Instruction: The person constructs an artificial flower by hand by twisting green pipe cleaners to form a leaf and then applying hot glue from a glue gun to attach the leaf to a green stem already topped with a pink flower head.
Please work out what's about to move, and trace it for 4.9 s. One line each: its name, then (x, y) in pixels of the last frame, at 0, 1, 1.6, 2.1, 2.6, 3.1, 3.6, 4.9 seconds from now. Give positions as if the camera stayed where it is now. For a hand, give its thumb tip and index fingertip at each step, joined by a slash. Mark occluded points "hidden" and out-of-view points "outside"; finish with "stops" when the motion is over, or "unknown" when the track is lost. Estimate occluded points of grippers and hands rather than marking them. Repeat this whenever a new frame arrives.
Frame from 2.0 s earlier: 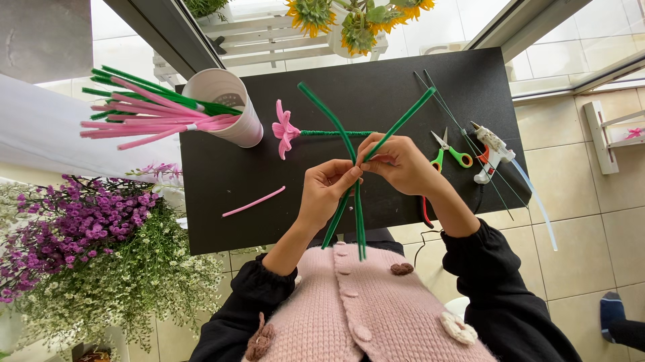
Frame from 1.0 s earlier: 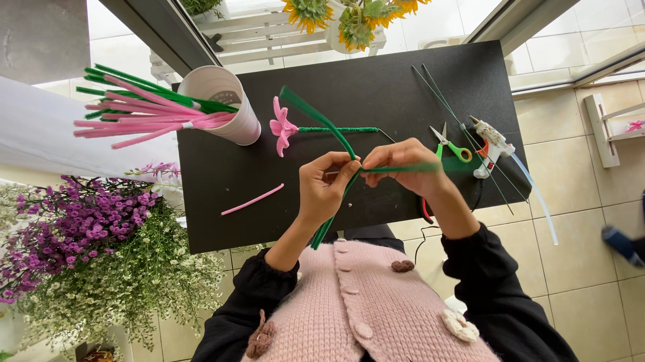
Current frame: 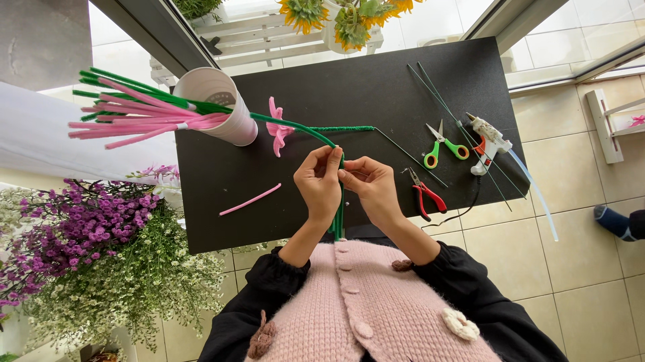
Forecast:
bunch of green pipe cleaners: (340, 171) (349, 149) (363, 173) (363, 178) (362, 185) (358, 182) (349, 175) (352, 190)
left hand: (339, 149)/(340, 148) (351, 145)/(352, 136) (356, 145)/(355, 138) (357, 145)/(351, 139) (355, 156)/(352, 143) (347, 147)/(346, 130) (338, 137)/(330, 119) (344, 177)/(338, 140)
right hand: (337, 171)/(341, 167) (364, 156)/(360, 152) (359, 148)/(353, 145) (353, 152)/(353, 148) (348, 159)/(352, 156) (342, 167)/(340, 168) (345, 167)/(341, 184) (351, 188)/(351, 206)

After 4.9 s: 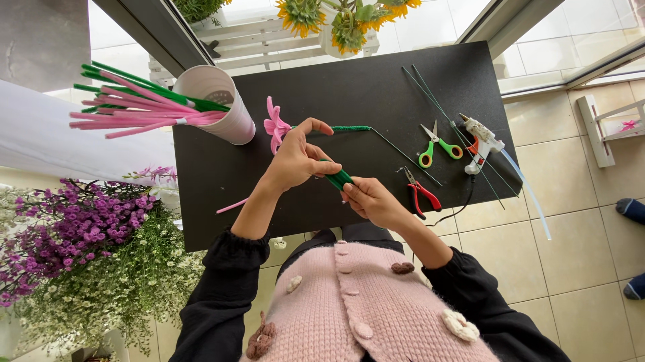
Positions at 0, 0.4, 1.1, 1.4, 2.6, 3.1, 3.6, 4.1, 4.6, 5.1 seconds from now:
bunch of green pipe cleaners: (347, 185) (355, 184) (358, 186) (352, 183) (351, 182) (359, 150) (356, 158) (354, 155) stops
left hand: (339, 171)/(333, 136) (335, 170)/(334, 175) (346, 167)/(336, 179) (344, 172)/(340, 179) (344, 183)/(343, 196) (347, 165)/(355, 173) (353, 181)/(356, 175) (352, 179)/(351, 174) (357, 179)/(355, 172) (356, 173)/(355, 170)
right hand: (346, 183)/(346, 201) (356, 184)/(357, 202) (358, 187)/(361, 204) (353, 184)/(361, 201) (360, 181)/(369, 186) (352, 159)/(354, 152) (347, 167)/(349, 162) (346, 165)/(349, 158) (347, 161)/(353, 157) (350, 157)/(357, 154)

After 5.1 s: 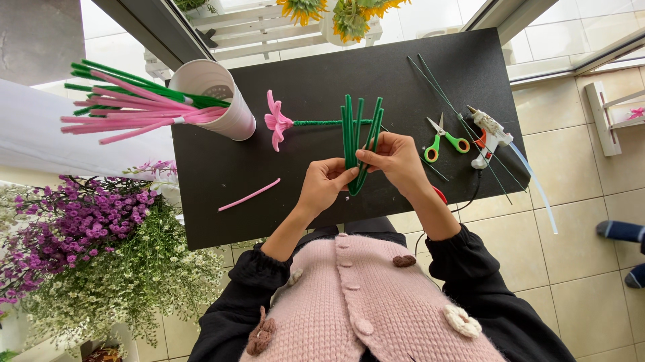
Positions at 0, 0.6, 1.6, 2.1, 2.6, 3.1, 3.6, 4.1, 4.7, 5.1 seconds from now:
left hand: (361, 171)/(360, 167) (361, 173)/(358, 164) (360, 186)/(360, 181) (360, 185)/(360, 179) (357, 181)/(357, 176) (345, 176)/(353, 170) (351, 167)/(347, 159) (346, 161)/(346, 158) (350, 162)/(349, 158) (353, 163)/(353, 159)
right hand: (355, 154)/(363, 151) (352, 162)/(356, 154) (367, 136)/(371, 137) (379, 121)/(383, 127) (351, 164)/(351, 148) (343, 167)/(343, 163) (347, 153)/(352, 149) (351, 146)/(348, 140) (348, 148)/(349, 140) (352, 144)/(354, 145)

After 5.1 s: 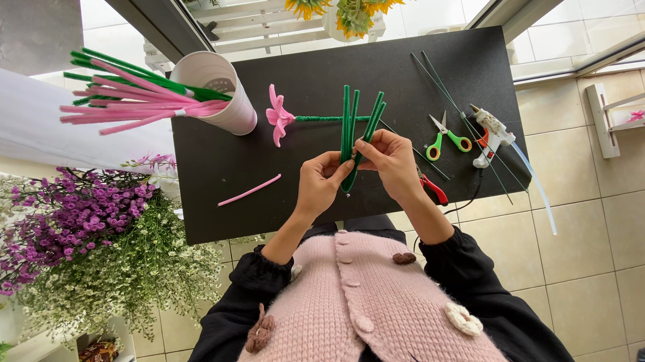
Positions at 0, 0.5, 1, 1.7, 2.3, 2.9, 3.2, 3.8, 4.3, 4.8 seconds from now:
bunch of green pipe cleaners: (356, 140) (360, 149) (359, 153) (361, 159) (367, 158) (369, 153) (368, 160) (367, 159) (361, 163) (348, 174)
left hand: (356, 161)/(356, 157) (357, 174)/(358, 165) (353, 178)/(354, 168) (352, 163)/(358, 161) (358, 166)/(363, 162) (336, 154)/(342, 146) (348, 156)/(354, 150) (360, 161)/(363, 173) (360, 160)/(365, 166) (364, 163)/(368, 174)
right hand: (355, 142)/(357, 142) (363, 130)/(362, 135) (353, 151)/(355, 137) (348, 150)/(352, 148) (356, 145)/(366, 144) (373, 138)/(381, 144) (369, 145)/(380, 150) (369, 151)/(376, 148) (369, 157)/(369, 149) (360, 162)/(363, 158)

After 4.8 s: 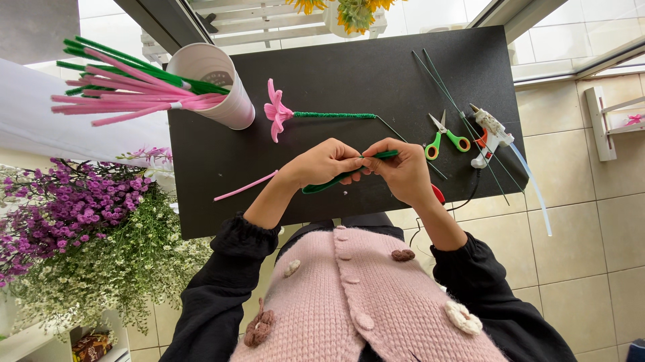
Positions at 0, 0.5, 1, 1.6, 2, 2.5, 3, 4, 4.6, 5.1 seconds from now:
bunch of green pipe cleaners: (348, 172) (345, 176) (345, 177) (340, 181) (340, 185) (340, 182) (338, 182) (336, 179) (338, 198) (329, 181)
left hand: (363, 162)/(367, 173) (363, 165)/(365, 179) (362, 170)/(363, 184) (361, 177)/(368, 181) (364, 178)/(373, 182) (365, 179)/(372, 181) (365, 176)/(372, 177) (354, 184)/(349, 187) (354, 197)/(352, 214) (354, 174)/(349, 189)
right hand: (360, 160)/(363, 156) (365, 166)/(367, 157) (370, 174)/(367, 166) (369, 177)/(369, 168) (372, 177)/(372, 169) (372, 176)/(373, 171) (370, 173)/(372, 167) (371, 187)/(369, 185) (365, 193)/(368, 199) (373, 171)/(370, 169)

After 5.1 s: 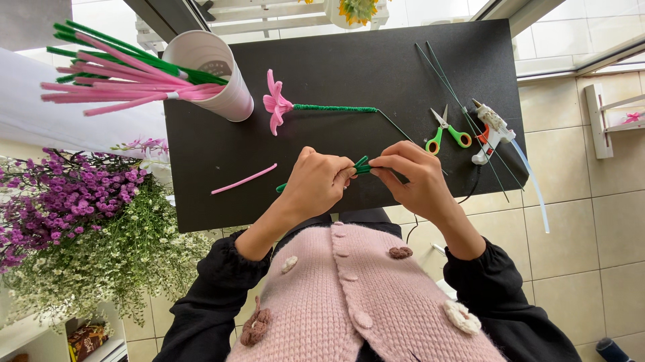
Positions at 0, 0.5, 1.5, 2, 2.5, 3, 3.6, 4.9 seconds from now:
bunch of green pipe cleaners: (329, 176) (327, 177) (322, 164) (329, 160) (325, 184) (326, 164) (329, 198) (329, 205)
left hand: (354, 169)/(349, 184) (347, 172)/(348, 181) (345, 155)/(343, 164) (349, 148)/(351, 164) (344, 185)/(338, 200) (339, 155)/(343, 173) (345, 202)/(344, 218) (348, 214)/(340, 228)
right hand: (374, 166)/(371, 164) (359, 172)/(359, 163) (369, 158)/(368, 162) (359, 168)/(357, 168) (353, 173)/(366, 177) (351, 161)/(351, 164) (350, 191)/(362, 197) (353, 211)/(359, 219)

